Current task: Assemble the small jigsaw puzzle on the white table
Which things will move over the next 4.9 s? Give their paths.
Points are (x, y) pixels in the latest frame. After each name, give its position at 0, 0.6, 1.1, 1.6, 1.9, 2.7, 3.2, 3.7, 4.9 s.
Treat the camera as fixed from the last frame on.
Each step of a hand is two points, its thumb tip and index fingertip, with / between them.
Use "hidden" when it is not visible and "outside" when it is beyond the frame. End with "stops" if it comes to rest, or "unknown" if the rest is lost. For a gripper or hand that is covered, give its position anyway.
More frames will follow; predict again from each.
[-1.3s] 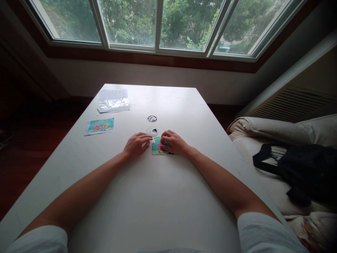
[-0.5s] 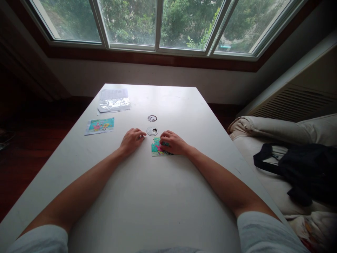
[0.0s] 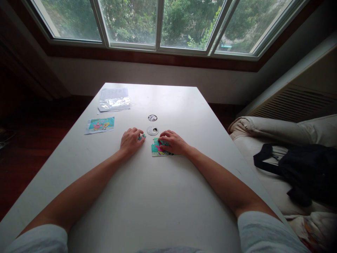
teal jigsaw piece: (143, 136) (145, 138) (149, 140) stops
left hand: (143, 137)/(144, 135) (145, 139)/(146, 137) (148, 141)/(149, 139) (149, 141)/(150, 139) (150, 141)/(151, 139) (150, 141)/(151, 140) (138, 139)/(142, 139) (141, 142)/(142, 141) (143, 139)/(143, 139)

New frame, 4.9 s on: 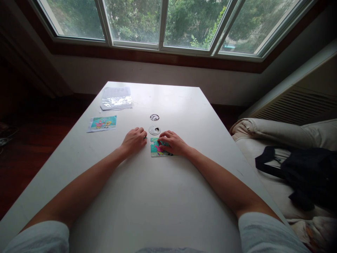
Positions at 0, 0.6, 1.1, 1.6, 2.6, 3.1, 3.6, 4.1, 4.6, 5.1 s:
teal jigsaw piece: (145, 138) (148, 140) (152, 143) (153, 144) (153, 144) hidden hidden hidden hidden hidden
left hand: (146, 139)/(146, 138) (147, 137)/(147, 139) (152, 141)/(152, 142) (152, 143)/(152, 143) (151, 146)/(154, 147) (151, 146)/(154, 145) (152, 146)/(154, 146) (153, 145)/(154, 146) (152, 146)/(154, 145) (154, 152)/(154, 146)

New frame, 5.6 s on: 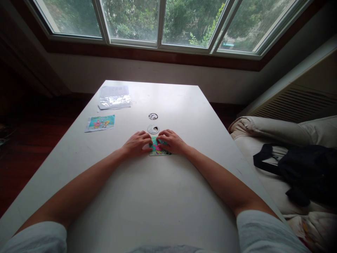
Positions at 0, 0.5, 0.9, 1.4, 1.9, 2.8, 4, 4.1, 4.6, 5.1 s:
left hand: (152, 149)/(152, 145) (150, 145)/(150, 145) (150, 144)/(150, 145) (149, 143)/(150, 145) (150, 143)/(150, 145) (148, 142)/(146, 145) (156, 155)/(160, 140) (156, 155)/(160, 141) unknown
right hand: (159, 146)/(157, 141) (164, 138)/(163, 136) (165, 137)/(164, 135) (165, 136)/(164, 135) (165, 136)/(164, 135) (166, 135)/(164, 135) (169, 133)/(168, 134) (168, 133)/(168, 133) (168, 132)/(170, 134) (162, 139)/(169, 139)

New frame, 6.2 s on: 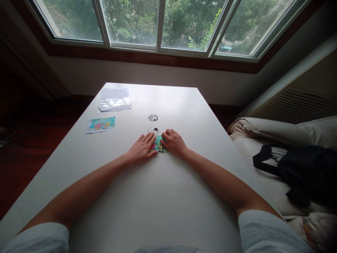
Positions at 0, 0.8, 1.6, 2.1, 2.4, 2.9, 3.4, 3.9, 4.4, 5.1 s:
small teal cartoon jigsaw puzzle: (157, 145) (157, 144) (157, 144) (157, 144) (156, 145) (160, 146) (171, 135) (169, 130) (170, 130) (174, 126)
left hand: (158, 152)/(157, 137) (157, 150)/(156, 135) (153, 142)/(147, 130) (153, 144)/(147, 130) (150, 139)/(148, 130) (144, 133)/(144, 129) (144, 138)/(144, 132) (143, 139)/(144, 133) (145, 144)/(145, 134) (145, 144)/(146, 133)
right hand: (161, 141)/(163, 139) (159, 147)/(159, 139) (160, 145)/(160, 139) (159, 145)/(160, 140) (158, 145)/(157, 139) (165, 146)/(161, 142) (171, 136)/(171, 131) (167, 131)/(168, 127) (161, 136)/(161, 129) (165, 132)/(165, 126)

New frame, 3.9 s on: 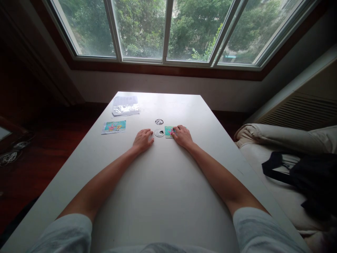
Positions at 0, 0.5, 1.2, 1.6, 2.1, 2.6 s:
small teal cartoon jigsaw puzzle: (175, 132) (176, 131) (179, 129) stops
left hand: (153, 139)/(153, 134) (154, 143)/(154, 135) (154, 143)/(155, 135) (155, 144)/(155, 135) (157, 148)/(157, 136) (158, 152)/(158, 138)
right hand: (173, 133)/(174, 129) (168, 137)/(168, 131) (171, 134)/(171, 128) (171, 134)/(172, 129) (163, 145)/(162, 138) (160, 154)/(160, 139)

